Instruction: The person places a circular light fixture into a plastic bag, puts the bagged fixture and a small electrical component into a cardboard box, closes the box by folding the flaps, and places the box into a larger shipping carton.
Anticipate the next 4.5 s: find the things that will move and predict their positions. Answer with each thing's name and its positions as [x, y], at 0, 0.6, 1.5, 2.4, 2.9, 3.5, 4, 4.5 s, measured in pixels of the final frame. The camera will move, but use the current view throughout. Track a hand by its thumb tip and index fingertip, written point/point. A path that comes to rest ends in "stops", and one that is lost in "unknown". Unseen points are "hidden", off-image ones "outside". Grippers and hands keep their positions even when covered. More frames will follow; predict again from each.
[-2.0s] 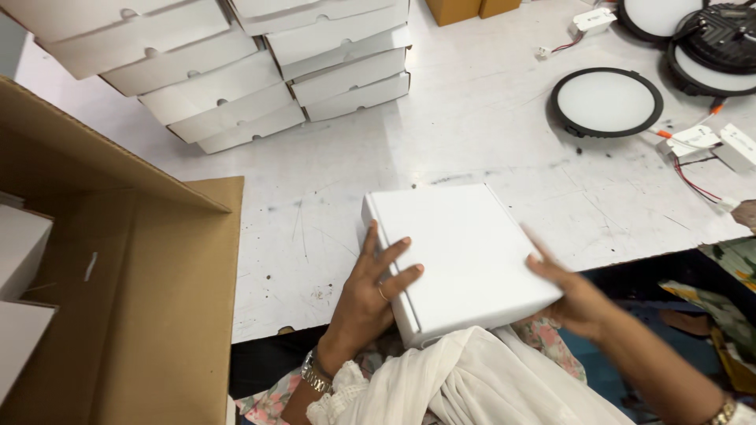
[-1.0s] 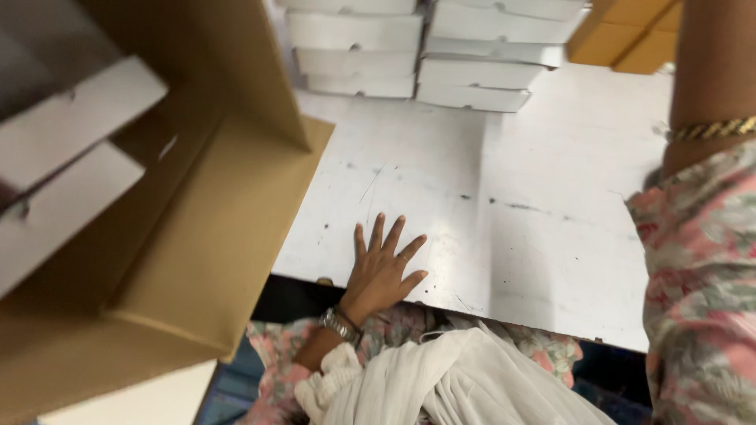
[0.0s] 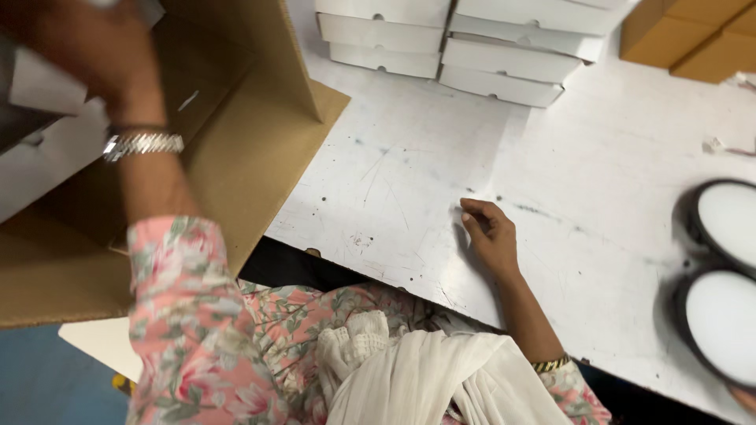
white cardboard box: [57, 73] [373, 234] [498, 224] [503, 185] [473, 195] [481, 184] stops
clear plastic bag: hidden hidden hidden hidden [445, 223] [486, 223] [497, 203] [511, 198]
left hand: outside [306, 238]/[299, 218] [433, 206]/[441, 200] [487, 221]/[498, 227] [495, 116]/[487, 84] [464, 253]/[482, 192] [424, 201]/[428, 186] [461, 221]/[468, 208]
right hand: [465, 217]/[465, 203] [472, 240]/[469, 203] [607, 345]/[601, 346] [488, 266]/[506, 241] [450, 320]/[458, 280] [484, 285]/[542, 238] [572, 258]/[585, 257] [612, 278]/[615, 259]

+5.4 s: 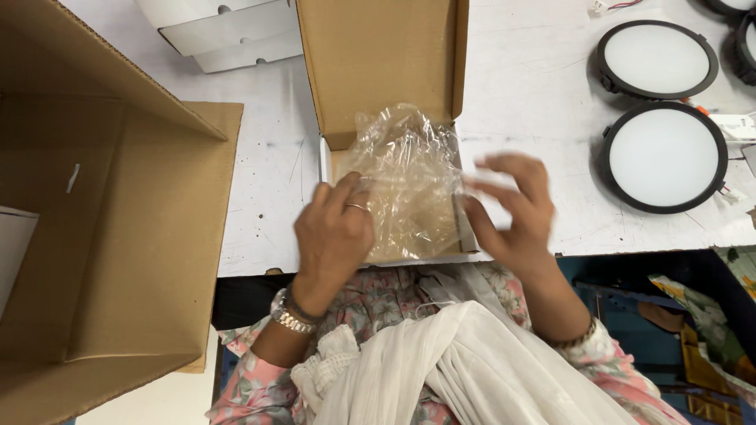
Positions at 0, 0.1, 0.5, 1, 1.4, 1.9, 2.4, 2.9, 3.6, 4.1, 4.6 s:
clear plastic bag: [404, 179] [404, 183] [434, 193] [427, 168] [431, 166] [428, 172] [332, 147] [400, 172] [421, 80] [404, 92] [395, 102]
round black-rimmed light fixture: [663, 157] [663, 157] [663, 157] [663, 157] [663, 157] [606, 105] [573, 112] outside [456, 209] [454, 212] [438, 141]
small white LED driver with wires: outside outside outside outside outside outside outside [556, 138] hidden hidden [479, 273]
left hand: [357, 202]/[361, 197] [374, 209]/[380, 193] [462, 278]/[480, 250] [415, 235]/[426, 209] [407, 232]/[418, 214] [401, 236]/[411, 217] [357, 219]/[368, 209] [395, 229]/[399, 230] [375, 161]/[388, 107] [382, 186]/[430, 159] [430, 211]/[471, 152]
right hand: [473, 202]/[473, 189] [470, 229]/[463, 235] [403, 190]/[405, 139] outside [622, 192]/[642, 165] [636, 106]/[664, 115] [611, 116]/[619, 89] [742, 85]/[722, 61] [513, 181]/[476, 179] [511, 172]/[479, 178] [480, 179]/[488, 137]

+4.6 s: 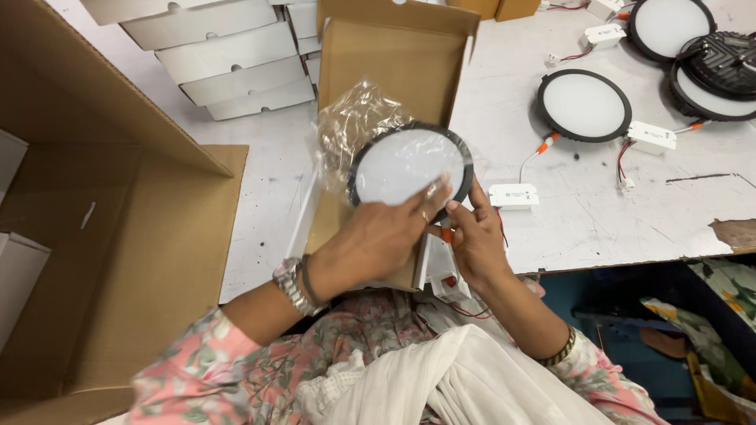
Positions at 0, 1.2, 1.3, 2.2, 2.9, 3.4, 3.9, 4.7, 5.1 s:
white cardboard box: [380, 142] [380, 142] [380, 142] [380, 142] [383, 170] [372, 181] stops
clear plastic bag: [372, 139] [427, 159] [427, 156] [508, 170] [402, 204] [385, 229] [398, 244] [395, 256] [395, 257]
round black-rimmed light fixture: [410, 171] [421, 144] [420, 140] [506, 181] [406, 207] [387, 228] [390, 242] [388, 254] [391, 258]
small white LED driver with wires: [449, 283] [438, 278] [431, 276] hidden hidden [475, 199] [475, 199] [479, 189] [391, 180]
left hand: [407, 232]/[439, 179] [390, 300]/[405, 257] [329, 214]/[319, 206] [491, 248]/[482, 216] [412, 304]/[416, 301] [435, 269]/[430, 266] [424, 218]/[412, 193] [432, 218]/[415, 208] [422, 230]/[416, 214]
right hand: [450, 205]/[457, 170] [463, 203]/[501, 159] [463, 205]/[500, 158] [533, 190]/[511, 172] [452, 178]/[453, 168] [415, 208]/[417, 182] [502, 207]/[505, 186] [488, 184]/[526, 158] [395, 193]/[385, 164]

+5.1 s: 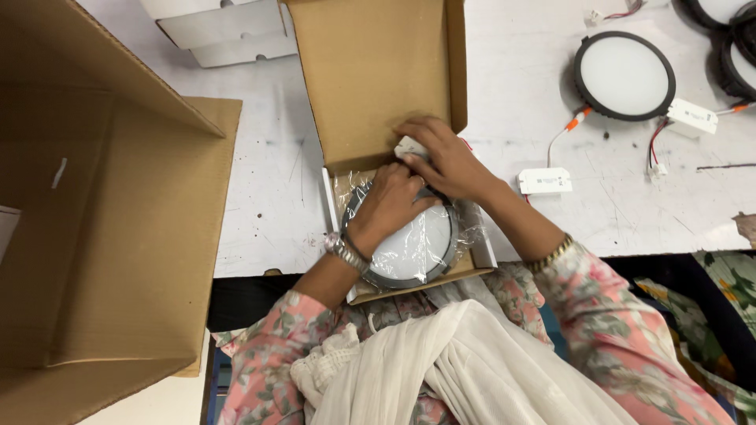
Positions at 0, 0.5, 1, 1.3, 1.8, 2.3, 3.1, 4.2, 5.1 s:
white cardboard box: [392, 151] [392, 151] [392, 151] [392, 151] [392, 151] [392, 151] [392, 151] [385, 146] [415, 211]
small white LED driver with wires: [412, 149] [395, 160] [394, 160] [392, 157] [398, 147] [396, 146] [397, 160] [397, 154] hidden
left hand: [434, 200]/[428, 183] [381, 153]/[384, 141] [374, 171]/[375, 161] [379, 171]/[378, 152] [409, 164]/[397, 144] [375, 167]/[370, 158] [372, 190]/[366, 170] [311, 44]/[288, 37] [365, 287]/[365, 234]
right hand: [407, 159]/[399, 125] [405, 178]/[393, 155] [412, 169]/[415, 150] [407, 166]/[410, 148] [437, 137]/[438, 111] [409, 157]/[406, 138] [414, 177]/[389, 159] [485, 26]/[497, 5] [476, 270]/[469, 213]

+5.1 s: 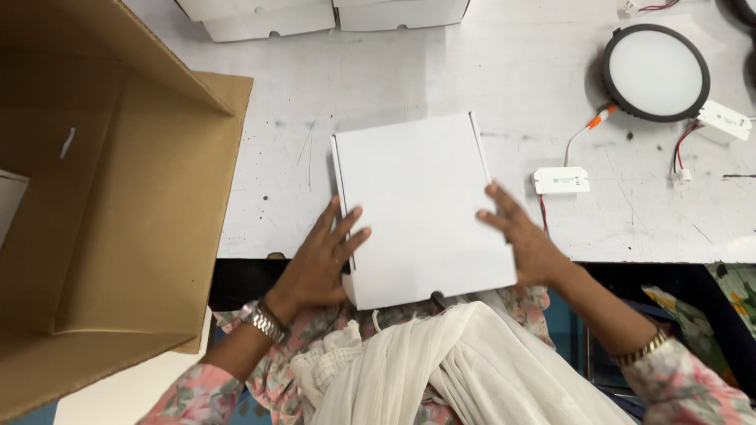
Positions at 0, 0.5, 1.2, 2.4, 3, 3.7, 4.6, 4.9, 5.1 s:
white cardboard box: [423, 210] [436, 179] [475, 84] [465, 99] [463, 103] [478, 199] hidden hidden hidden
white cardboard box: [11, 201] [11, 201] [11, 201] [11, 201] [11, 201] [11, 201] [11, 201] [11, 201] outside
left hand: [367, 283]/[370, 230] [382, 231]/[344, 160] [415, 121]/[376, 67] [420, 122]/[400, 57] [421, 124]/[402, 62] [428, 251]/[424, 203] [263, 203]/[221, 167] [106, 129]/[66, 117] outside
right hand: [480, 273]/[477, 214] [519, 177]/[548, 134] [353, 64]/[349, 59] [553, 40]/[541, 4] [549, 38]/[529, 14] [608, 170]/[583, 145] unknown

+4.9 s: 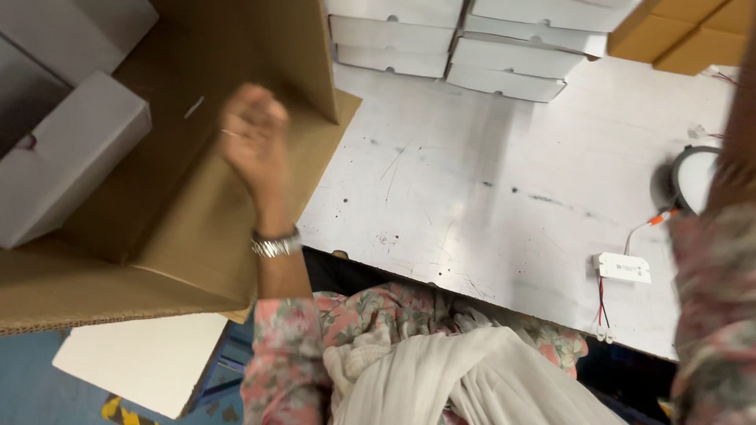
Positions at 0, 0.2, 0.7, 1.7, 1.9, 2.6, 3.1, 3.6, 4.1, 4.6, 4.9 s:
white cardboard box: [71, 159] [50, 164] [131, 133] [485, 218] [487, 219] [459, 173] stops
clear plastic bag: hidden hidden hidden hidden [481, 248] [449, 237] [505, 264] [478, 237] [507, 212] [491, 184] [520, 201]
left hand: [271, 108]/[250, 92] [147, 26]/[84, 1] [153, 142]/[74, 71] [430, 230]/[445, 233] [446, 195]/[466, 191] [465, 215]/[468, 186] [473, 253]/[491, 217] [456, 178]/[458, 161] [445, 199]/[450, 180] [447, 198]/[440, 202] [466, 211]/[450, 186]
right hand: [641, 6]/outside [529, 145]/[558, 94] [499, 243]/[497, 227] [612, 288]/[668, 276] [486, 319]/[495, 284] [469, 277]/[459, 264] [556, 238]/[560, 224] [570, 233]/[559, 226] [638, 257]/[611, 197] [494, 273]/[555, 243] [529, 256]/[528, 250]

